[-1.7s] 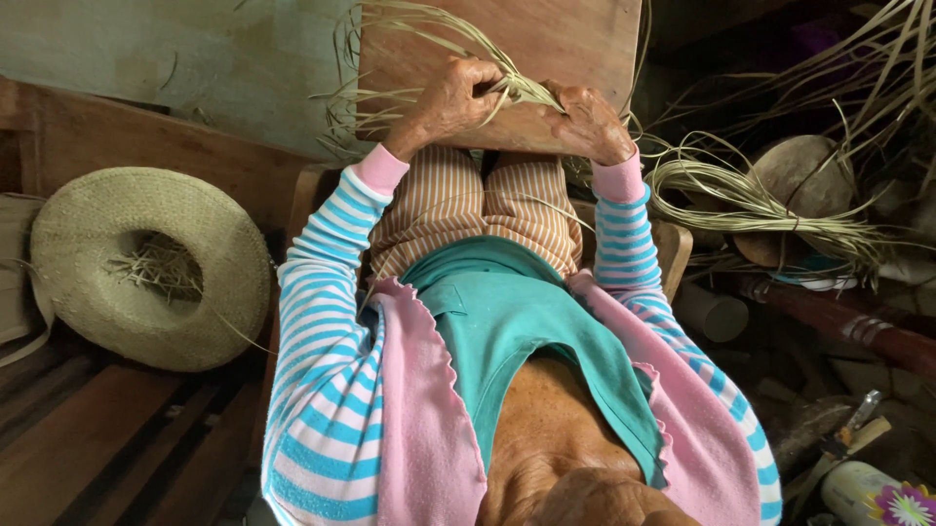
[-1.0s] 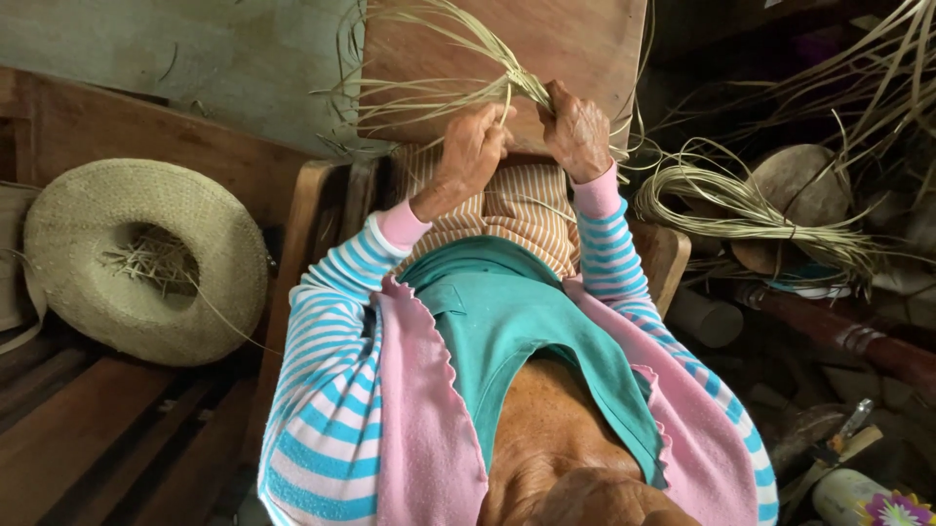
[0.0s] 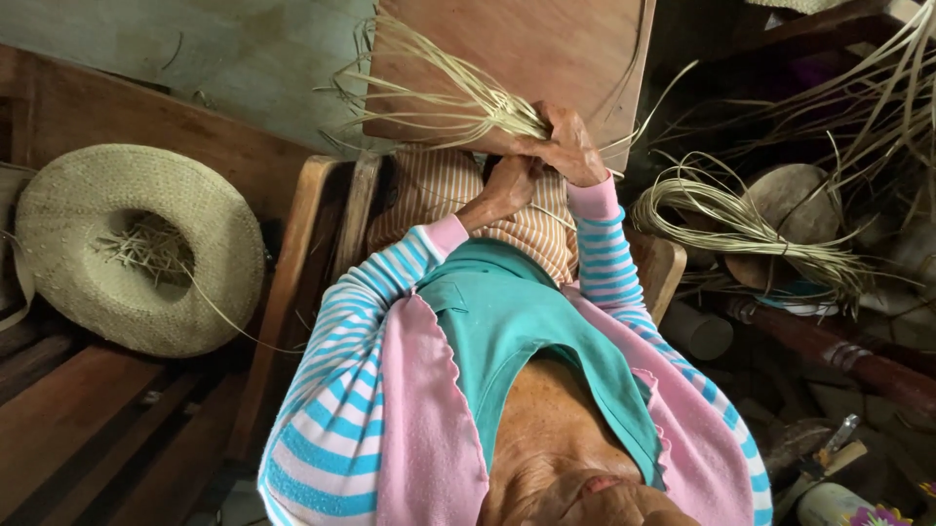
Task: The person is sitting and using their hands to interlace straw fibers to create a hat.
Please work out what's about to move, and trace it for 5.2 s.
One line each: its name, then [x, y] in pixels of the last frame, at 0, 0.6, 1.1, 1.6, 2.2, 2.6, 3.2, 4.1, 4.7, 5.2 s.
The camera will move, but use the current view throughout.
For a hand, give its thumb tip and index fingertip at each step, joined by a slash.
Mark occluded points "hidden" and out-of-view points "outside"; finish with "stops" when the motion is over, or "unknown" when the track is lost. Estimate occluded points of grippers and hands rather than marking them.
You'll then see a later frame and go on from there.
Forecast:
partly woven straw piece: [509, 113] [517, 96] [522, 92] [533, 49] [536, 52] [533, 54] [553, 50] [527, 60] [531, 69] [505, 56]
left hand: [539, 161]/[547, 156] [517, 74]/[526, 99] unknown
right hand: [509, 139]/[526, 124] [524, 123]/[542, 105] [549, 109]/[545, 82] [562, 76]/[560, 52] [569, 90]/[555, 43] [565, 80]/[552, 48] [575, 76]/[561, 41] [781, 37]/[779, 34] [682, 90]/[687, 37] [485, 58]/[496, 21]

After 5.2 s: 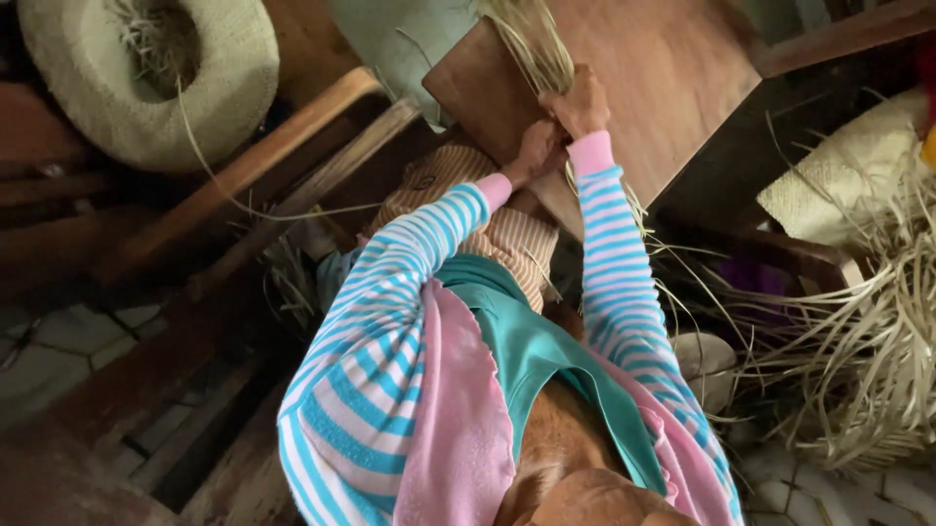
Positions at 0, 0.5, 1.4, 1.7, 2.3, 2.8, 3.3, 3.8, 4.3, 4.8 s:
partly woven straw piece: [560, 110] [559, 133] [586, 159] [584, 164] [586, 174] [586, 171] [579, 168] [586, 171] stops
right hand: [545, 99]/[570, 79] [620, 18]/[633, 12] [558, 184]/[594, 160] [558, 188]/[587, 164] [559, 188]/[592, 167] [561, 186]/[592, 166] [560, 186]/[590, 166] [563, 187]/[593, 168] [564, 188]/[592, 169] [613, 205]/[635, 188]

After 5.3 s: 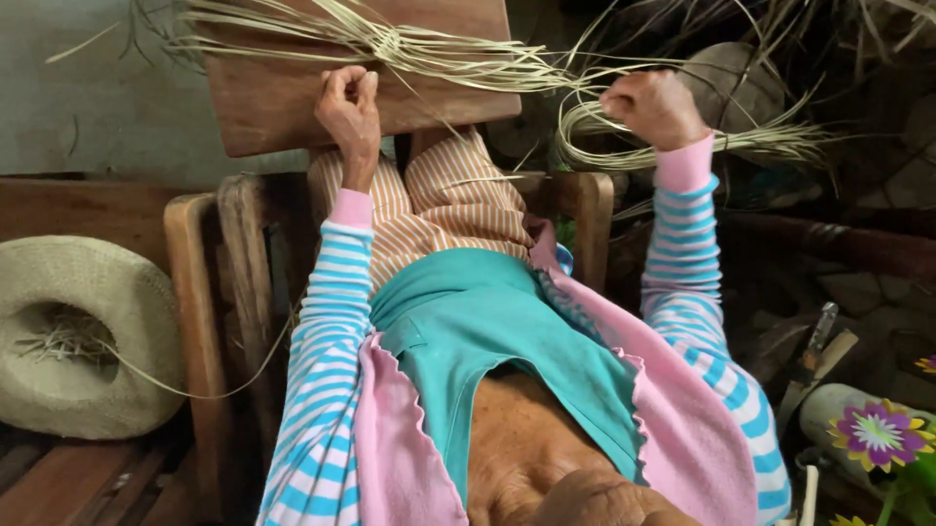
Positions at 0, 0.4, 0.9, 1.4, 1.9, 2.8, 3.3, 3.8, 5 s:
long straw strand: hidden hidden hidden [616, 117] [389, 36] [519, 47] [527, 49] [448, 41] [452, 118]
left hand: [370, 74]/[364, 76] [493, 100]/[490, 99] [553, 121]/[577, 98] [578, 114]/[579, 119] [49, 42]/[27, 18] [494, 106]/[494, 98] [492, 114]/[481, 114] [469, 105]/[484, 125] unknown
right hand: [609, 98]/[605, 103] [597, 115]/[596, 119] [588, 118]/[588, 119] [650, 129]/[655, 132] [722, 129]/[717, 125] [501, 106]/[500, 102] [498, 112]/[493, 111] [472, 171]/[481, 173] [500, 217]/[497, 225]

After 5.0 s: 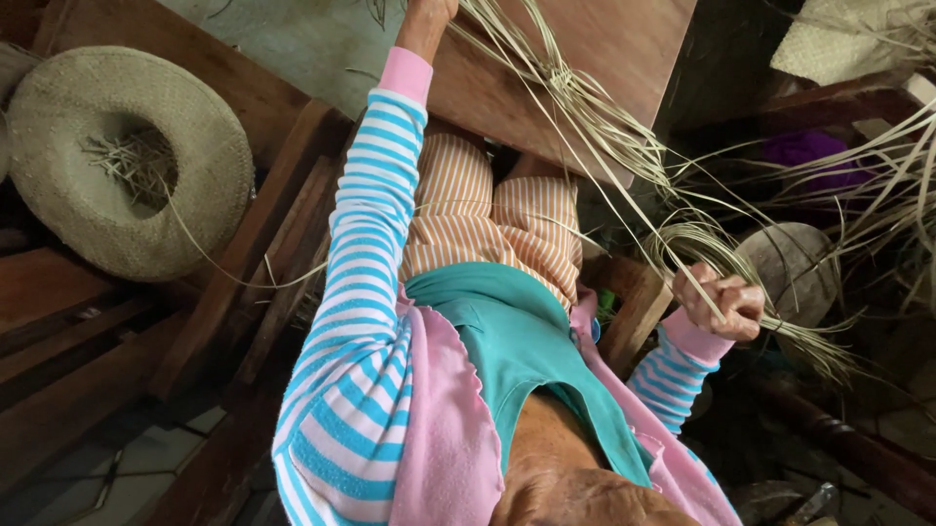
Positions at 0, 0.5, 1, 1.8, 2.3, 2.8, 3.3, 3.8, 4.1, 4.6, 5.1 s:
partly woven straw piece: [557, 76] [557, 76] [557, 76] [567, 95] [551, 82] [550, 86] [549, 90] [546, 99] [543, 101] [534, 96] [525, 94]
long straw strand: [582, 164] [581, 150] [594, 89] [582, 75] [573, 75] [566, 79] [563, 81] [565, 87] [590, 78] [628, 97] [624, 97]
right hand: [573, 263]/[567, 268] [608, 244]/[603, 254] [666, 92]/[637, 104] [613, 89]/[608, 85] [601, 75]/[598, 72] [577, 75]/[584, 79] [580, 76]/[581, 78] [582, 76]/[587, 77] [718, 75]/[729, 64] [547, 101]/[543, 108] [544, 89]/[541, 89]

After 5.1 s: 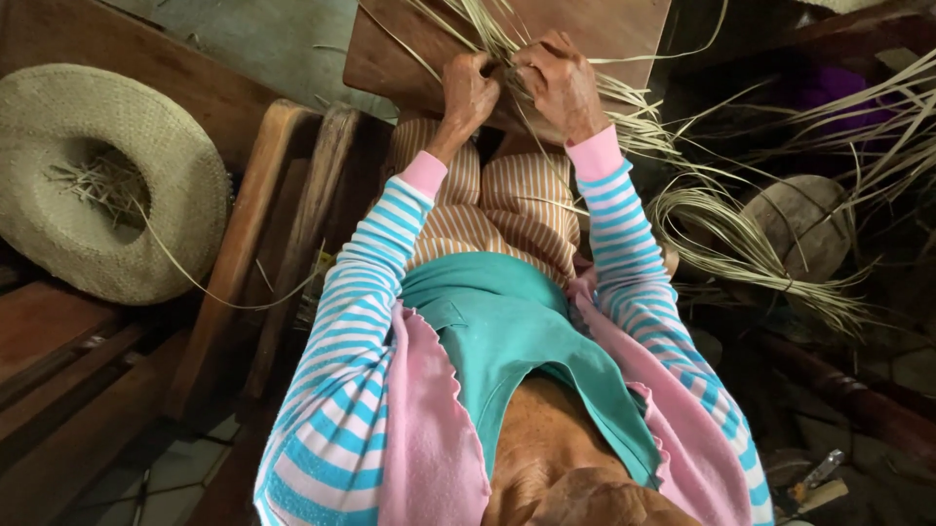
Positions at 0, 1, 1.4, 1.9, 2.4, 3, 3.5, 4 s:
left hand: [483, 85]/[471, 79] [482, 82]/[469, 80] [480, 80]/[470, 79] [485, 75]/[473, 81] [478, 87]/[490, 83] [481, 82]/[478, 85] [483, 97]/[472, 92] [488, 84]/[479, 87]
right hand: [523, 62]/[520, 62] [531, 68]/[510, 64] [503, 84]/[511, 82] [537, 87]/[526, 83] [512, 72]/[517, 73] [507, 72]/[518, 78] [504, 64]/[512, 67] [497, 63]/[506, 71]

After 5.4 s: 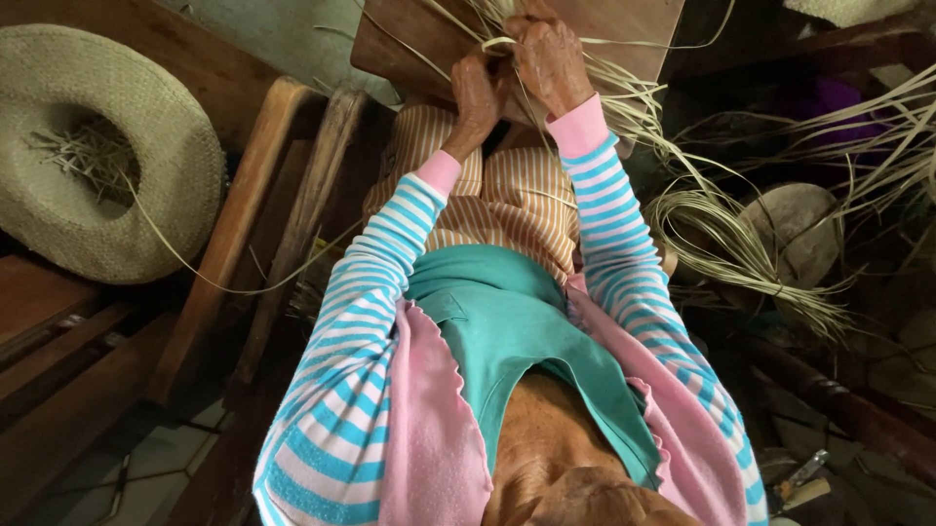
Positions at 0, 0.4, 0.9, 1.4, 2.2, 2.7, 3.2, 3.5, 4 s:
partly woven straw piece: [505, 35] [503, 34] [506, 40] [512, 40] [526, 44] stops
left hand: [500, 67]/[506, 50] [500, 65]/[508, 51] [494, 77]/[490, 77] [492, 70]/[496, 67] [501, 57]/[506, 57] [513, 47]/[505, 57] [509, 53]/[511, 53] [507, 52]/[508, 55] [498, 67]/[506, 57]
right hand: [528, 44]/[507, 30] [515, 40]/[516, 32] [518, 48]/[513, 56] [534, 75]/[522, 61] [538, 71]/[532, 61] [543, 81]/[535, 59] [550, 77]/[545, 53] [551, 77]/[537, 60] [543, 73]/[538, 58]

